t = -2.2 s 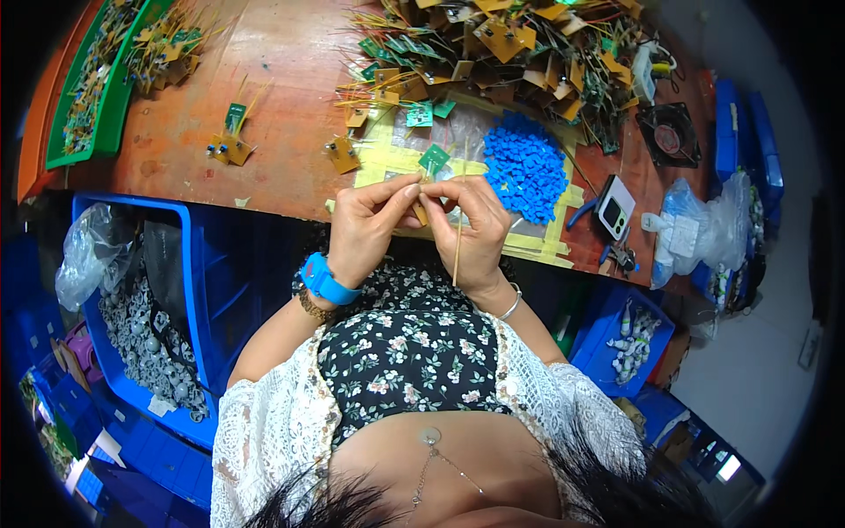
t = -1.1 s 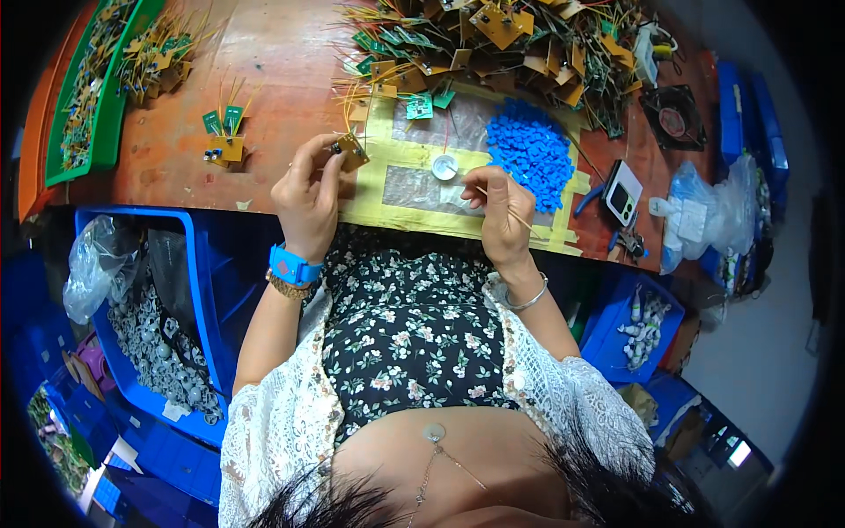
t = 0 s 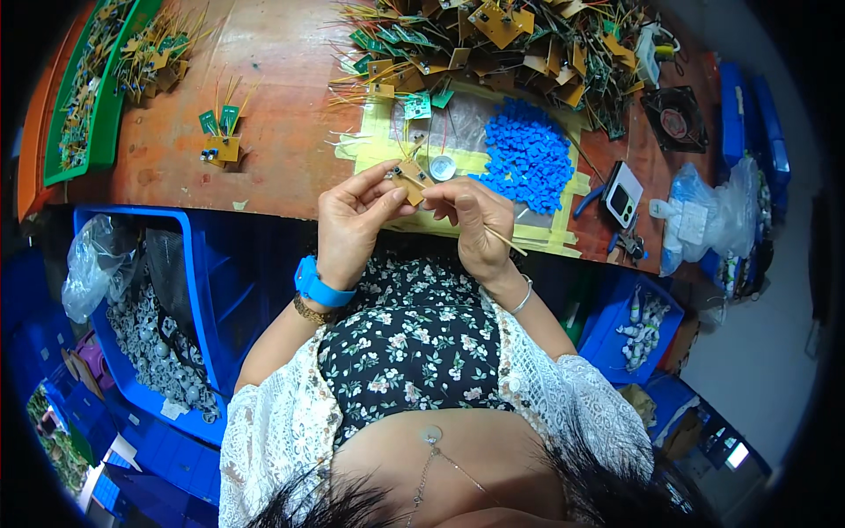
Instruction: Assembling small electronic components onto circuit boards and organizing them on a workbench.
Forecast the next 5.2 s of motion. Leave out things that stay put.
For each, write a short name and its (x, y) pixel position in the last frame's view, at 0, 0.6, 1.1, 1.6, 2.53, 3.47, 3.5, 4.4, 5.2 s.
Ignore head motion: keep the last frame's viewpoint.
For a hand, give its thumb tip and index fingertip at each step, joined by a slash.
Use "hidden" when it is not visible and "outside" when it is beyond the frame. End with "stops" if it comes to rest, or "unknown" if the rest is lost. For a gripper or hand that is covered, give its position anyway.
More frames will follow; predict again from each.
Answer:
thin wooden stick: (486, 228) (512, 195) (490, 229) (457, 217) (452, 220) (505, 205) (508, 206) (503, 215) (482, 233)
yellow circuit board with wires: (412, 181) (403, 170) (416, 180) (413, 190) (412, 202) (221, 150) stops
yellow circuit board with wires: hidden hidden hidden hidden hidden hidden hidden (396, 169) (414, 173)
left hand: (403, 191)/(401, 161) (392, 183)/(387, 152) (406, 190)/(402, 159) (410, 192)/(410, 162) (402, 183)/(412, 171) (421, 115)/(416, 90) (416, 115)/(413, 90) (379, 171)/(380, 145) (407, 190)/(403, 158)
right hand: (464, 196)/(429, 195) (490, 182)/(496, 169) (448, 186)/(456, 176) (426, 181)/(426, 171) (422, 188)/(422, 178) (485, 185)/(480, 160) (490, 187)/(482, 161) (484, 178)/(463, 186) (449, 204)/(430, 195)

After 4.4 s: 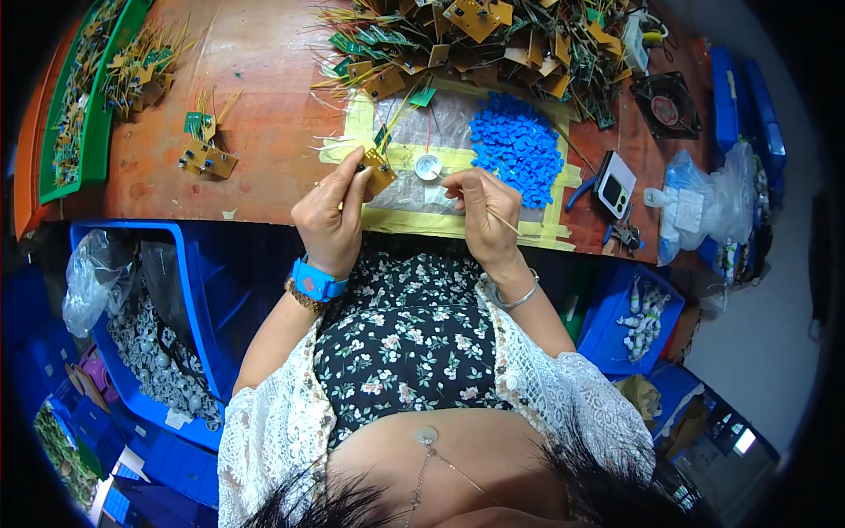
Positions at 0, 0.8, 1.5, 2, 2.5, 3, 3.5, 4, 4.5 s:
thin wooden stick: (491, 211) (469, 232) (491, 174) (445, 215) (446, 214) (443, 211) (462, 199) (474, 201) (453, 222)
yellow circuit board with wires: (378, 172) (399, 174) (397, 175) (400, 187) (406, 193) (404, 198) (210, 155) (201, 159) (201, 159)
left hand: (364, 173)/(364, 148) (393, 192)/(388, 159) (390, 193)/(387, 156) (400, 197)/(399, 163) (406, 200)/(406, 163) (397, 185)/(407, 167) (194, 160)/(193, 146) (379, 92)/(362, 90) (392, 106)/(370, 94)
right hand: (469, 175)/(450, 184) (434, 203)/(416, 195) (467, 164)/(470, 152) (414, 183)/(414, 162) (419, 181)/(419, 165) (414, 184)/(414, 169) (428, 179)/(425, 158) (441, 183)/(441, 165) (422, 189)/(419, 173)

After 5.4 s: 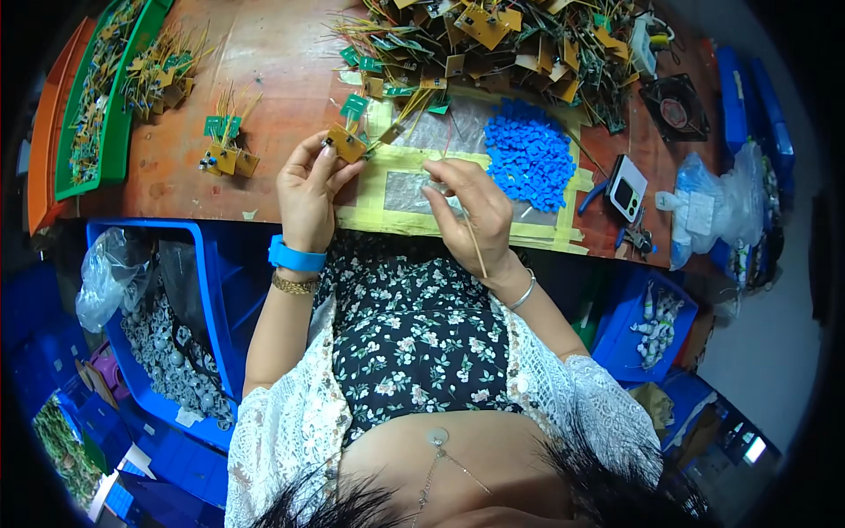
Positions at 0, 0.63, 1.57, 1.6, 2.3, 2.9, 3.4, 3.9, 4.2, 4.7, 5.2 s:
thin wooden stick: (469, 224) (437, 219) (513, 230) (510, 232) (484, 245) (496, 198) (491, 190) (452, 217) (454, 218) (454, 228) (467, 221)
yellow circuit board with wires: (346, 144) (326, 146) (401, 186) (403, 187) (411, 185) (407, 185) (415, 189) (413, 196) (419, 201) (421, 211) (225, 156)
yellow circuit board with wires: (391, 133) hidden hidden hidden hidden hidden hidden hidden hidden hidden (400, 158)
left hand: (334, 148)/(339, 134) (319, 151)/(327, 138) (392, 189)/(390, 169) (395, 191)/(393, 169) (407, 198)/(403, 169) (407, 196)/(402, 167) (412, 198)/(409, 169) (422, 203)/(421, 174) (423, 203)/(424, 173) (414, 191)/(423, 178) (210, 153)/(207, 143)
right hand: (429, 191)/(432, 164) (398, 184)/(405, 143) (490, 192)/(459, 196) (490, 198)/(455, 200) (452, 223)/(436, 210) (485, 192)/(483, 181) (483, 187)/(482, 175) (428, 194)/(428, 178) (431, 192)/(430, 178) (430, 193)/(427, 183) (438, 196)/(435, 183)

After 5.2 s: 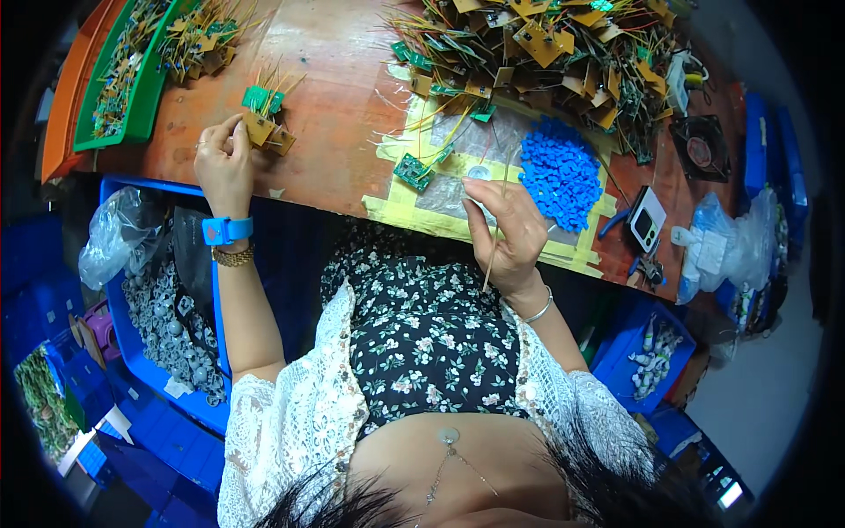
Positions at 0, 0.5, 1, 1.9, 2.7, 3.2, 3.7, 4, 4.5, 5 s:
thin wooden stick: (498, 228) (537, 246) (530, 232) (501, 240) (536, 190) (490, 226) (492, 224) (492, 228) (487, 227) (503, 221)
yellow circuit board with wires: (441, 157) (443, 150) (417, 166) (450, 183) (446, 179) (458, 198) (457, 199) (458, 203) (451, 212) (255, 125)
left hand: (244, 124)/(241, 114) (405, 181)/(423, 149) (409, 164)/(409, 145) (438, 196)/(434, 168) (435, 190)/(431, 162) (453, 205)/(457, 175) (454, 205)/(455, 175) (456, 208)/(458, 178) (443, 191)/(457, 183) (239, 124)/(234, 115)
right hand: (471, 200)/(473, 186) (533, 208)/(497, 185) (518, 194)/(497, 198) (472, 215)/(462, 202) (524, 179)/(528, 168) (467, 195)/(469, 180) (469, 195)/(472, 181) (467, 198)/(470, 186) (462, 199)/(464, 188) (474, 194)/(478, 177)

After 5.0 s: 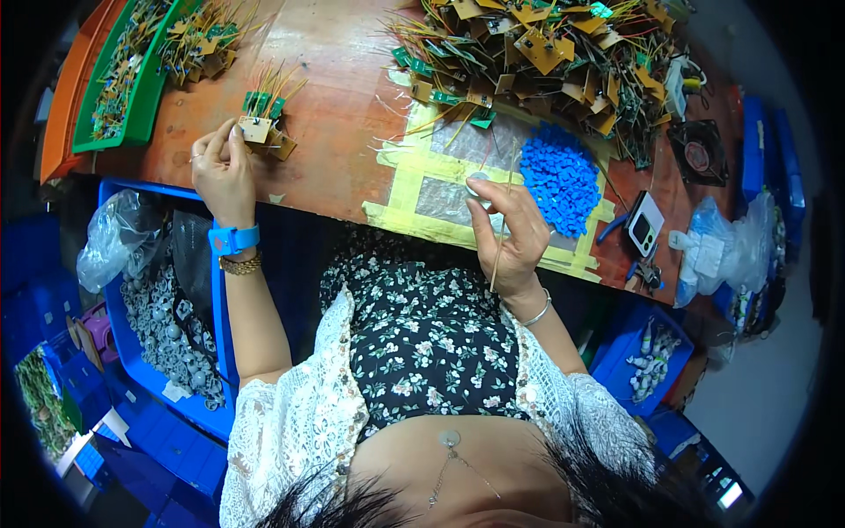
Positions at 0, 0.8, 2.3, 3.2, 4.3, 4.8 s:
thin wooden stick: (503, 227) (512, 231) (537, 252) (520, 262) (495, 240) (498, 225)
yellow circuit board with wires: hidden (408, 142) (425, 190) (448, 188) (460, 194) (457, 204)
left hand: (239, 128)/(233, 118) (374, 127)/(385, 107) (411, 181)/(414, 167) (439, 199)/(437, 167) (456, 208)/(455, 176) (457, 210)/(458, 179)
right hand: (474, 201)/(479, 183) (488, 202)/(493, 187) (529, 213)/(492, 208) (494, 230)/(483, 211) (481, 198)/(484, 187) (473, 199)/(480, 186)

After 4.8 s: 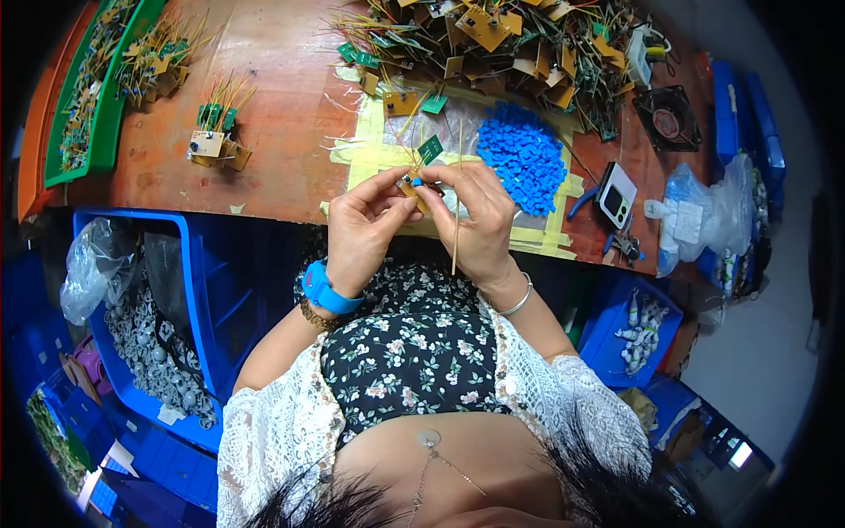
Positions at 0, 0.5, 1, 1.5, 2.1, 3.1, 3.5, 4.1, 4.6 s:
thin wooden stick: (458, 211) (454, 215) (441, 214) (492, 203) (497, 203) (480, 234) (461, 233) (497, 189) (487, 189)
yellow circuit board with wires: (413, 194) (414, 197) (405, 206) (255, 169) stops
yellow circuit board with wires: (401, 103) (401, 103) (401, 103) (401, 103) (366, 141) (398, 190) (403, 191) (396, 183) (400, 185)
left hand: (415, 201)/(413, 169) (417, 204)/(417, 172) (394, 189)/(406, 176) (283, 158)/(274, 138) (357, 131)/(356, 115) (394, 203)/(389, 169) (396, 204)/(393, 171) (390, 198)/(385, 164) (394, 197)/(390, 166)
right hand: (429, 188)/(434, 173) (429, 190)/(429, 180) (418, 196)/(415, 180) (464, 190)/(464, 174) (477, 185)/(472, 172) (472, 209)/(427, 212) (447, 213)/(422, 211) (481, 181)/(483, 168) (475, 185)/(474, 175)

